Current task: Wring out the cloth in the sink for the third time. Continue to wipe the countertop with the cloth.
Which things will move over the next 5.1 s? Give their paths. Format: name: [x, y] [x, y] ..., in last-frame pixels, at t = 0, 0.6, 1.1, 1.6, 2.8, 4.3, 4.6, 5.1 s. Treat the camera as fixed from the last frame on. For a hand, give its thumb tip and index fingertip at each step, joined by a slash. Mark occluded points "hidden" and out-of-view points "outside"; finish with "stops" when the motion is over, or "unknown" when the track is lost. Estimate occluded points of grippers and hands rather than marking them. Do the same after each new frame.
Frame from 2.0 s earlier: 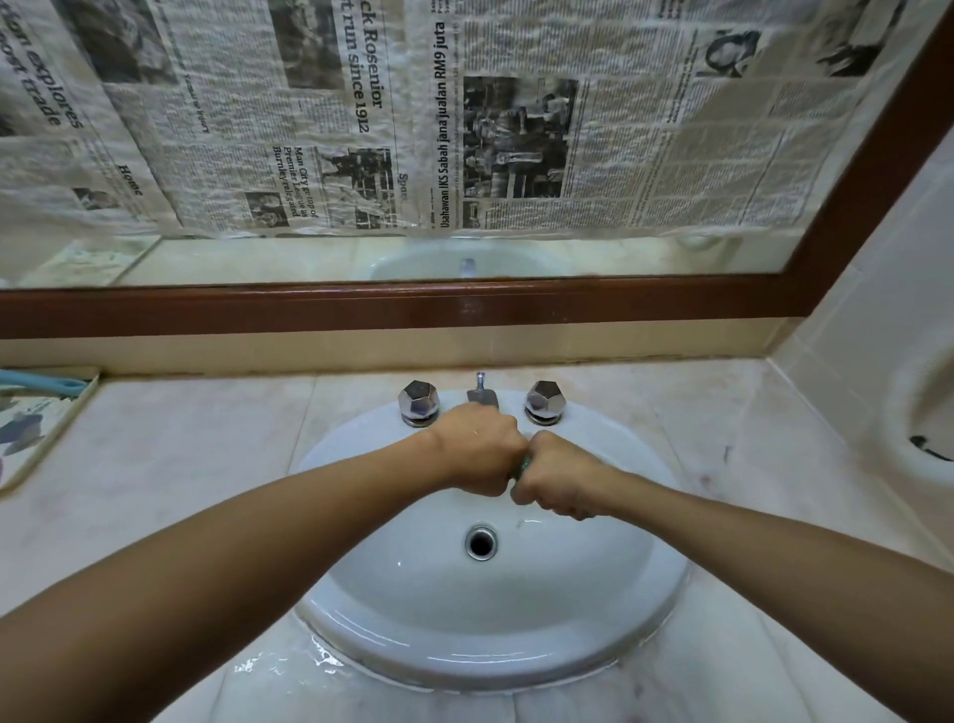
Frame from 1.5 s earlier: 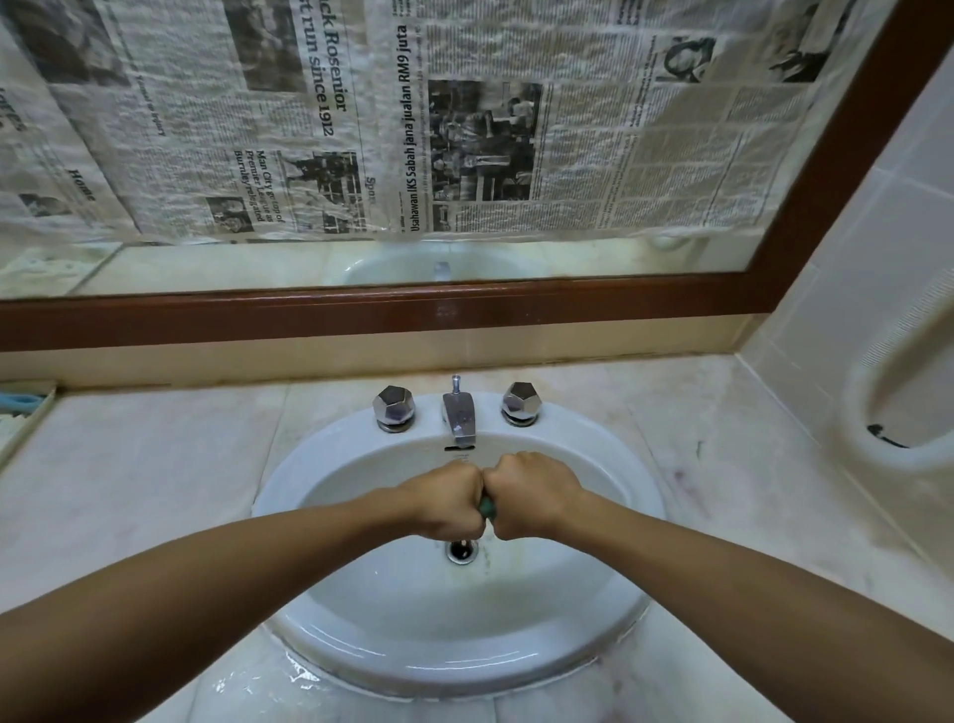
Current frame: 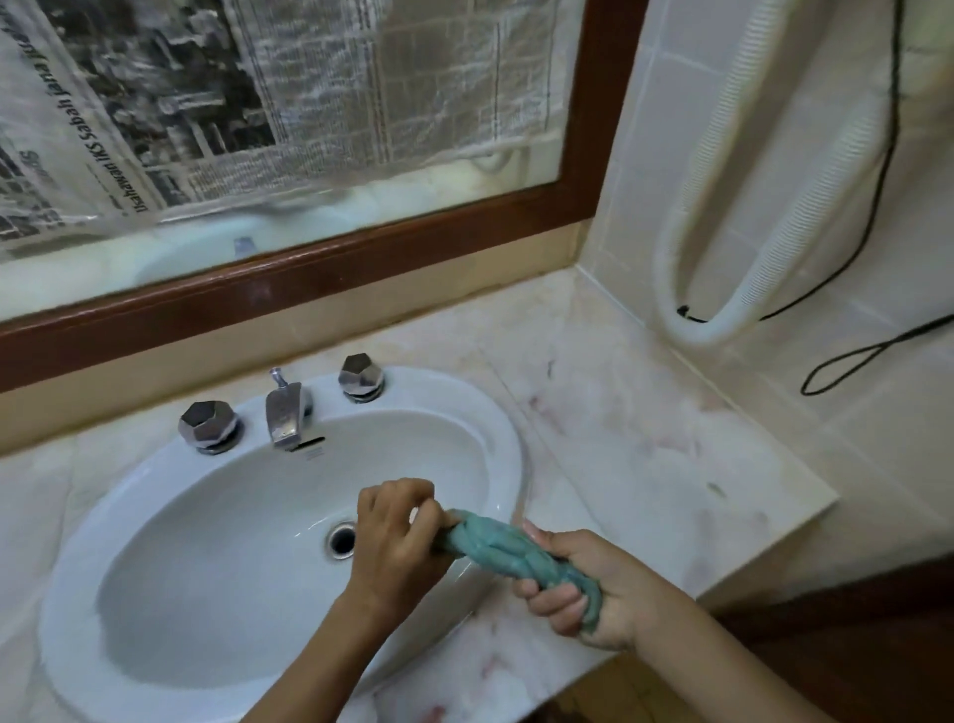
teal cleaning cloth: [516, 555] [638, 428] [639, 420] [618, 353] [606, 443] [595, 443] [597, 444] [612, 425]
left hand: [449, 501]/[434, 515] [519, 480]/[508, 455] [526, 439]/[490, 406] stops
right hand: [516, 523]/[499, 563] [679, 467]/[664, 452] [649, 465]/[651, 440] [596, 371]/[627, 341] [644, 441]/[648, 425] [579, 434]/[601, 398] [602, 415]/[601, 396] [599, 443]/[579, 409]

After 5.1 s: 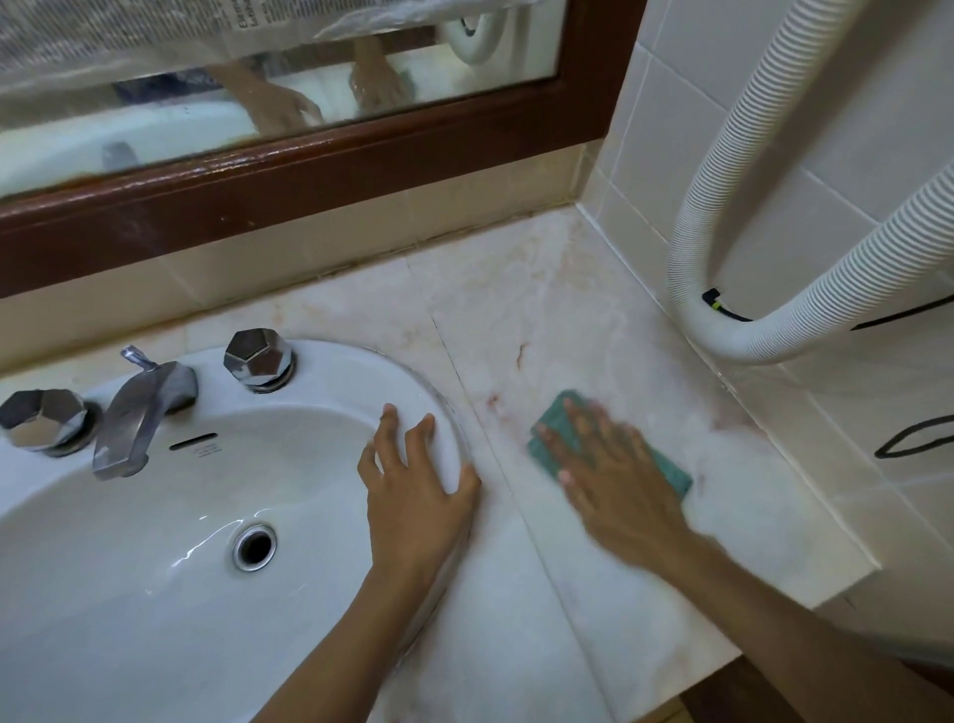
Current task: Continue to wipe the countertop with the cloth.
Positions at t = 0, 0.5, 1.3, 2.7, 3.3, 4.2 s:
teal cleaning cloth: [589, 447] [494, 329] [534, 450] [581, 620] [581, 625] [761, 482]
left hand: [473, 464]/[428, 414] [446, 444]/[433, 416] [425, 454]/[426, 420] [425, 460]/[427, 427] [424, 460]/[425, 429] [427, 460]/[422, 434]
right hand: [568, 470]/[547, 420] [474, 337]/[461, 310] [494, 477]/[484, 427] [543, 677]/[519, 600] [542, 679]/[520, 600] [712, 471]/[726, 428]

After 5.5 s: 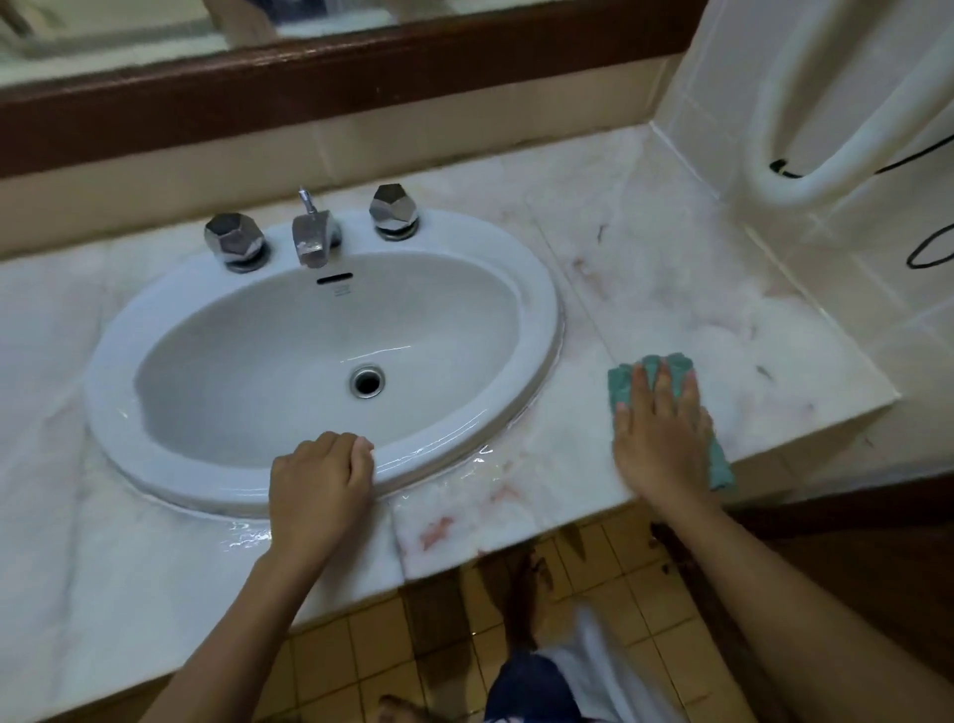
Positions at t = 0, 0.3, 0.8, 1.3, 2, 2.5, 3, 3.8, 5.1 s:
teal cleaning cloth: [663, 405] [490, 522] [474, 508] [403, 541] [295, 567] [109, 642] [12, 627] outside outside
left hand: [353, 447]/[361, 464] [353, 448]/[366, 455] [307, 481]/[318, 463] [16, 662]/[5, 636] [16, 668]/[12, 633] outside outside outside outside
right hand: [629, 402]/[649, 365] [441, 546]/[463, 478] [420, 513]/[466, 461] [394, 588]/[384, 519] [285, 606]/[270, 542] [102, 693]/[67, 631] outside outside outside

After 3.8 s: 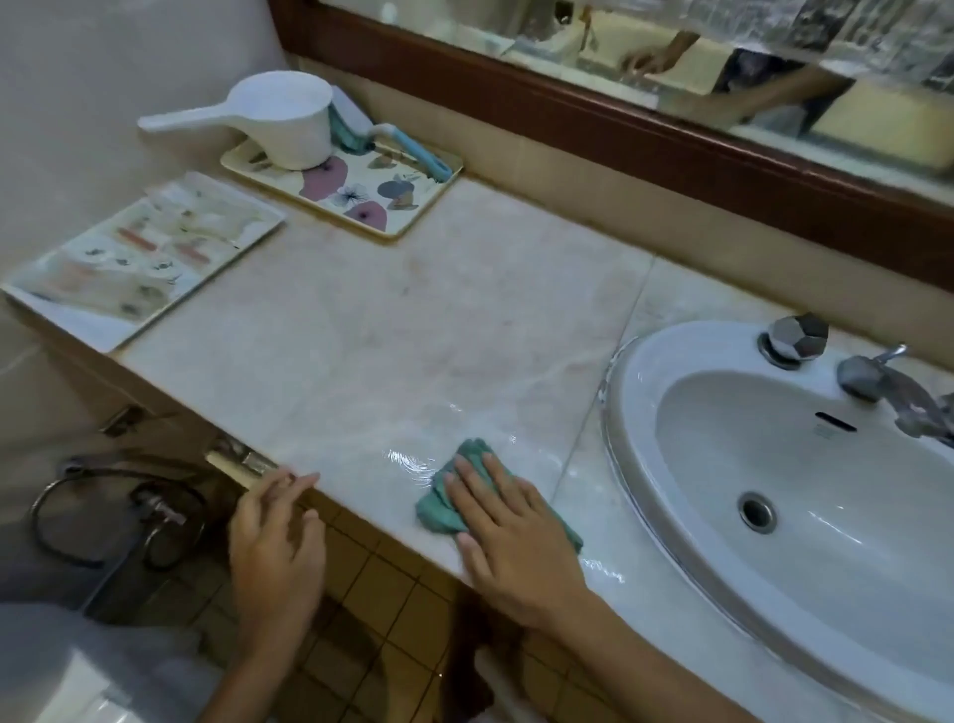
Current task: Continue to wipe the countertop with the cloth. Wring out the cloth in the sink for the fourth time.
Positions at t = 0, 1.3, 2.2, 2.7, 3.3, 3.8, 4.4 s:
teal cleaning cloth: [480, 496] [370, 438] [577, 504] [876, 584] outside outside outside
left hand: [312, 509]/[318, 477] [249, 388]/[261, 372] [435, 409]/[456, 397] [768, 538]/[877, 495] [922, 452]/[931, 435] [927, 526]/[937, 512] outside
right hand: [460, 533]/[449, 473] [348, 474]/[349, 418] [563, 529]/[570, 486] [924, 552]/[821, 511] outside outside outside

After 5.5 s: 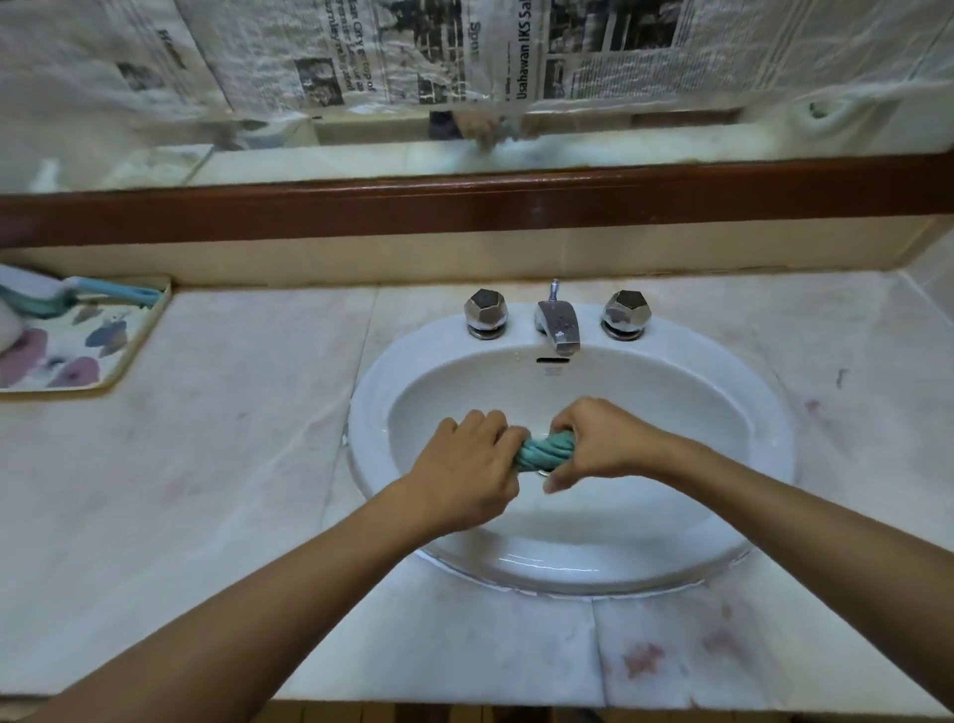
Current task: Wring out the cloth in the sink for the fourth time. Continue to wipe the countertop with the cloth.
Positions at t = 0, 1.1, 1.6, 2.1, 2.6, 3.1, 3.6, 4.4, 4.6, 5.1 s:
teal cleaning cloth: [544, 452] [259, 436] [282, 333] [297, 357] [228, 419] [42, 561] outside outside outside [40, 589]
left hand: [517, 463]/[519, 432] [117, 489]/[135, 462] [123, 486]/[133, 460] [127, 487]/[133, 461] [16, 507]/[37, 480] outside outside outside [15, 526]/outside [66, 595]/[87, 536]
right hand: [545, 486]/[561, 463] [242, 465]/[276, 415] [261, 348]/[285, 319] [288, 375]/[303, 344] [229, 436]/[226, 402] [49, 590]/[27, 550] outside outside [181, 523]/[212, 504] [262, 519]/[286, 488]

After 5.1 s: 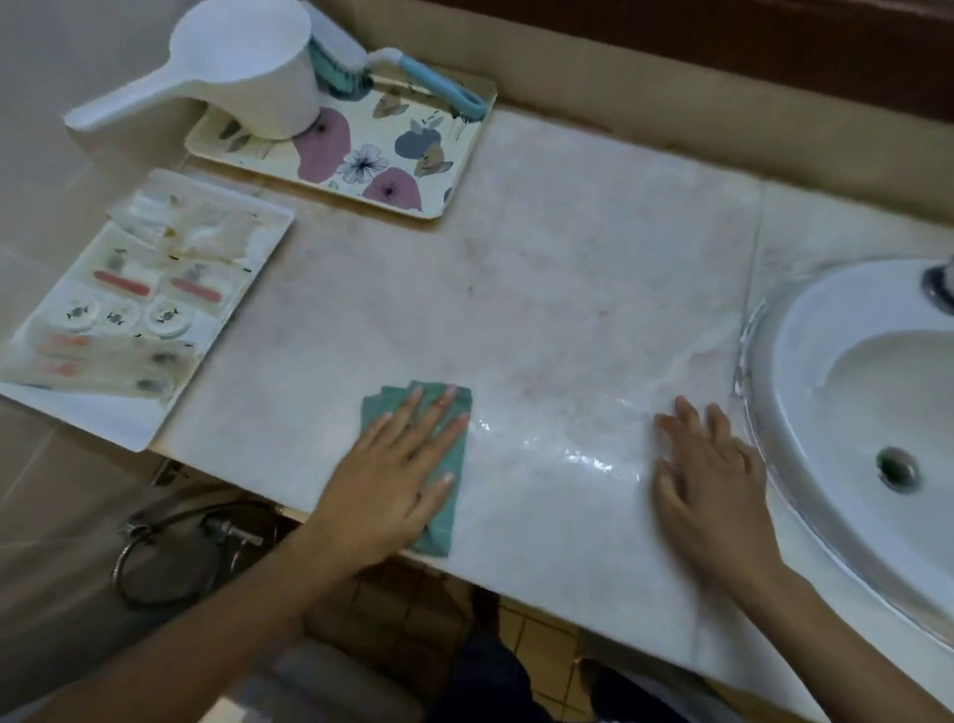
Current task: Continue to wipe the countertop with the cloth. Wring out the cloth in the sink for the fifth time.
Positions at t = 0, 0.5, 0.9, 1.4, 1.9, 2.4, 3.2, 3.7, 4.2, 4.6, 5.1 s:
teal cleaning cloth: [420, 455] [580, 397] [607, 212] [520, 235] [695, 510] [652, 435] [272, 423] [569, 475] [642, 479] [895, 573] outside
left hand: [448, 471]/[458, 410] [605, 420]/[622, 370] [644, 217]/[625, 177] [559, 245]/[544, 206] [733, 549]/[744, 482] [701, 466]/[692, 404] [319, 411]/[285, 370] [618, 507]/[595, 444] [572, 478]/[608, 467] [793, 581]/[886, 518] outside
right hand: [667, 465]/[660, 424] [773, 409]/[774, 375] [769, 367]/[843, 337] [781, 371]/[839, 339] [806, 381]/[850, 344] [802, 390]/[833, 364] [581, 438]/[611, 382] [703, 536]/[681, 512] [631, 525]/[683, 489] [881, 600]/[845, 565] outside

